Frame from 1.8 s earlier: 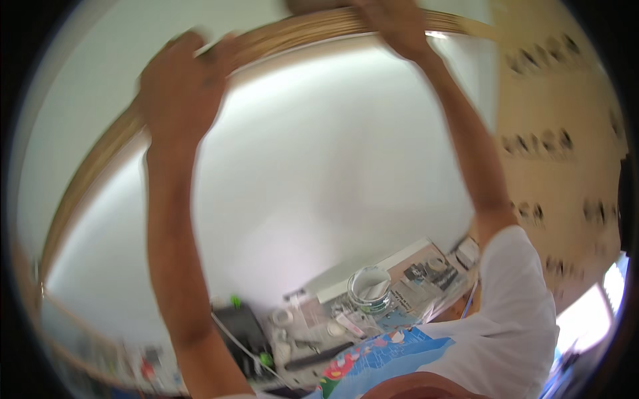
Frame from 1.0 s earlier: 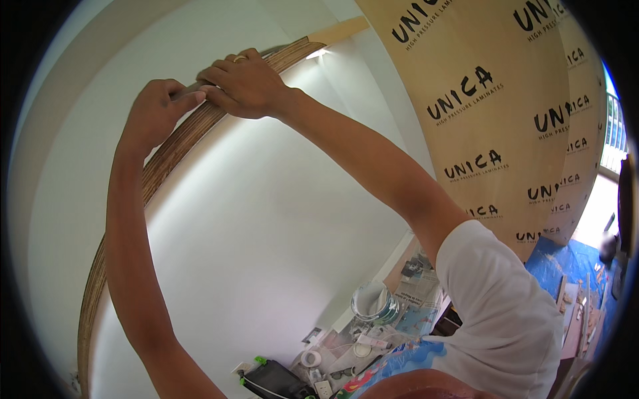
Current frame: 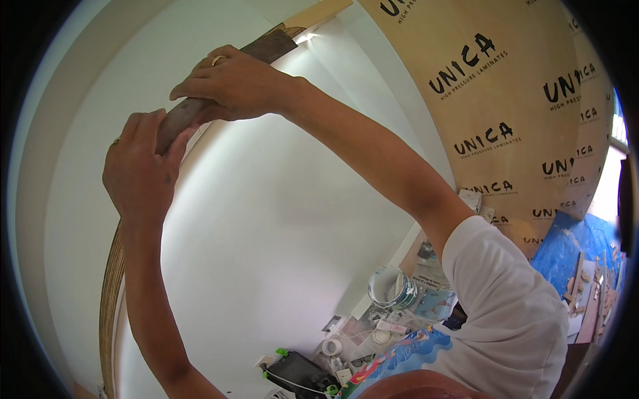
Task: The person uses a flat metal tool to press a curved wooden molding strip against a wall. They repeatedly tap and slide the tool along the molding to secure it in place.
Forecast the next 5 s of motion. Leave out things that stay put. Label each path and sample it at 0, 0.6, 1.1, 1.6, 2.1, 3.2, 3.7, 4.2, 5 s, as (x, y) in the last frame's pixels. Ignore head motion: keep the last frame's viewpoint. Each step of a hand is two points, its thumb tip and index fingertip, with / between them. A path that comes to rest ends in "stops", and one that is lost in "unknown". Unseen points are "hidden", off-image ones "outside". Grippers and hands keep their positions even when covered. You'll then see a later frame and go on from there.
wide flat chisel with wooden handle: (208, 94) (211, 86) (201, 102) (205, 97) (209, 89) (227, 90) (213, 82) (257, 107) (245, 100)
left hand: (182, 129)/(158, 112) (185, 119)/(164, 106) (162, 133)/(167, 135) (178, 137)/(164, 129) (179, 125)/(165, 119) (208, 131)/(185, 134) (183, 117)/(166, 122) (256, 166)/(238, 144) (242, 151)/(220, 132)
right hand: (197, 120)/(177, 98) (196, 110)/(180, 84) (189, 147)/(188, 113) (193, 134)/(189, 105) (192, 122)/(192, 92) (216, 129)/(192, 90) (201, 119)/(196, 82) (228, 126)/(200, 89) (213, 111)/(199, 83)

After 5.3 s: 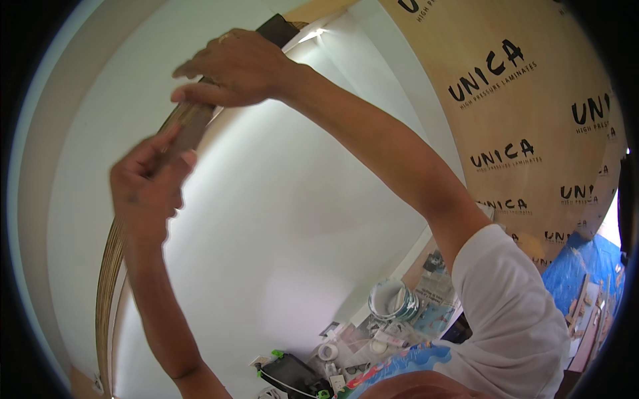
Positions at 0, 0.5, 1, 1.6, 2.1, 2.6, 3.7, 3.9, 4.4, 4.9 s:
wide flat chisel with wooden handle: (214, 93) (194, 78) (213, 88) (207, 86) (242, 109) (267, 116) (265, 111) (279, 116) (254, 109) (214, 90)
left hand: (189, 151)/(174, 127) (154, 119)/(149, 99) (188, 141)/(178, 120) (171, 137)/(162, 117) (233, 163)/(217, 145) (270, 169)/(249, 154) (271, 165)/(251, 152) (290, 167)/(268, 155) (251, 164)/(232, 151) (187, 141)/(172, 123)
right hand: (177, 103)/(187, 79) (159, 73)/(180, 57) (179, 90)/(197, 81) (166, 86)/(195, 77) (206, 114)/(196, 80) (231, 125)/(197, 82) (232, 121)/(198, 81) (238, 125)/(200, 85) (214, 114)/(195, 70) (174, 83)/(201, 75)

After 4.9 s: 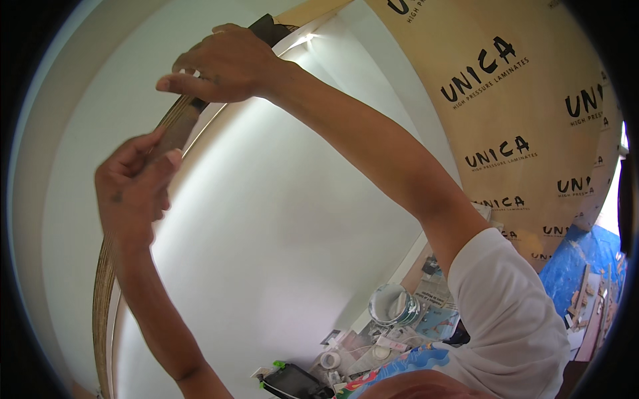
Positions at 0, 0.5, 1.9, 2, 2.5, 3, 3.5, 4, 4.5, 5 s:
wide flat chisel with wooden handle: (205, 96) (183, 80) (199, 94) (210, 104) (172, 65) (190, 71) (153, 78) (173, 79) stops
left hand: (177, 150)/(163, 131) (145, 120)/(144, 105) (170, 139)/(159, 128) (190, 150)/(175, 138) (127, 95)/(130, 86) (147, 119)/(140, 94) (143, 129)/(126, 113) (155, 115)/(145, 107) stops
right hand: (164, 89)/(192, 81) (151, 80)/(176, 67) (169, 100)/(183, 80) (182, 108)/(188, 86) (153, 57)/(180, 56) (290, 10)/outside (283, 26)/(302, 9) (295, 19)/(299, 14) (282, 14)/(309, 20) (296, 12)/(308, 15)

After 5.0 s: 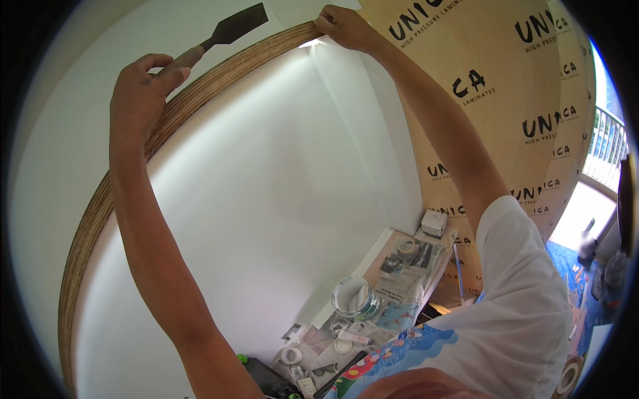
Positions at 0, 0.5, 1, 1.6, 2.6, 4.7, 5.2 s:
wide flat chisel with wooden handle: (210, 43) (204, 47) (210, 42) (209, 43) (211, 42) (209, 35) (178, 7)
left hand: (185, 71)/(166, 63) (179, 75)/(159, 64) (182, 70)/(163, 61) (182, 71)/(162, 62) (181, 71)/(160, 61) (177, 66)/(160, 59) (165, 56)/(141, 62)
right hand: (318, 21)/(325, 26) (333, 32)/(344, 38) (315, 27)/(328, 25) (319, 23)/(322, 22) (418, 86)/(412, 99) (419, 187)/(415, 183) (313, 131)/(302, 120)

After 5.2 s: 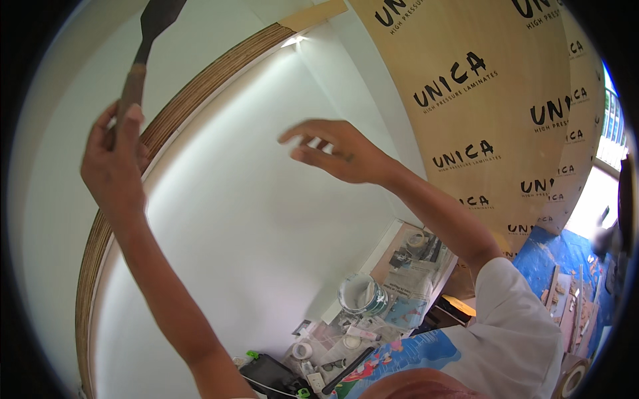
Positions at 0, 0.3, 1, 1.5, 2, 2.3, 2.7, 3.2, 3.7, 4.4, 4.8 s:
wide flat chisel with wooden handle: (144, 50) (245, 123) (250, 104) (251, 100) (255, 102) (254, 99) (274, 103) (267, 99) (246, 64) (227, 154) (238, 141)
left hand: (139, 104)/(122, 107) (235, 180)/(216, 171) (237, 147)/(220, 144) (241, 141)/(224, 134) (245, 142)/(231, 136) (245, 138)/(231, 133) (273, 146)/(258, 138) (259, 141)/(242, 131) (220, 95)/(203, 94) (217, 208)/(201, 203) (227, 193)/(208, 188)
right hand: (292, 154)/(284, 141) (247, 84)/(236, 109) (258, 73)/(240, 95) (261, 70)/(241, 94) (260, 74)/(245, 98) (260, 69)/(246, 91) (274, 75)/(264, 93) (269, 72)/(258, 95) (256, 42)/(232, 65) (304, 27)/(304, 20) outside/(385, 1)

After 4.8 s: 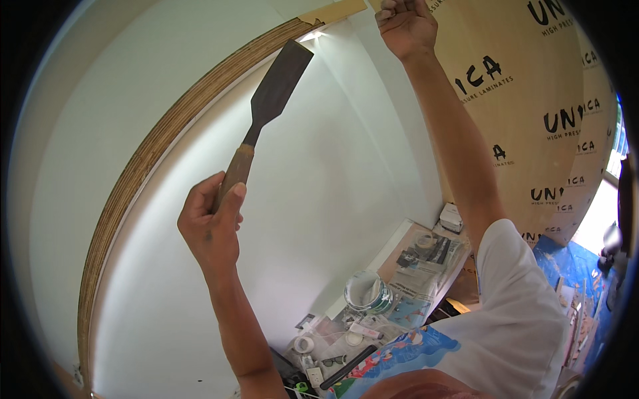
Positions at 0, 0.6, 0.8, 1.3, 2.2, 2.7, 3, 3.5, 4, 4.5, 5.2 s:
wide flat chisel with wooden handle: (255, 132) (260, 108) (261, 107) (264, 104) (264, 99) (239, 91) (213, 70) (229, 81) (264, 94) (223, 69) (234, 72)
left hand: (241, 181)/(222, 176) (247, 154)/(227, 152) unknown
right hand: outside/(403, 1) (310, 25)/(316, 12) (306, 18)/(314, 11) outside (233, 112)/(218, 98) (207, 95)/(193, 70) (182, 66)/(210, 80) (199, 85)/(211, 83) (233, 109)/(207, 70) (191, 64)/(210, 66) (201, 71)/(216, 76)

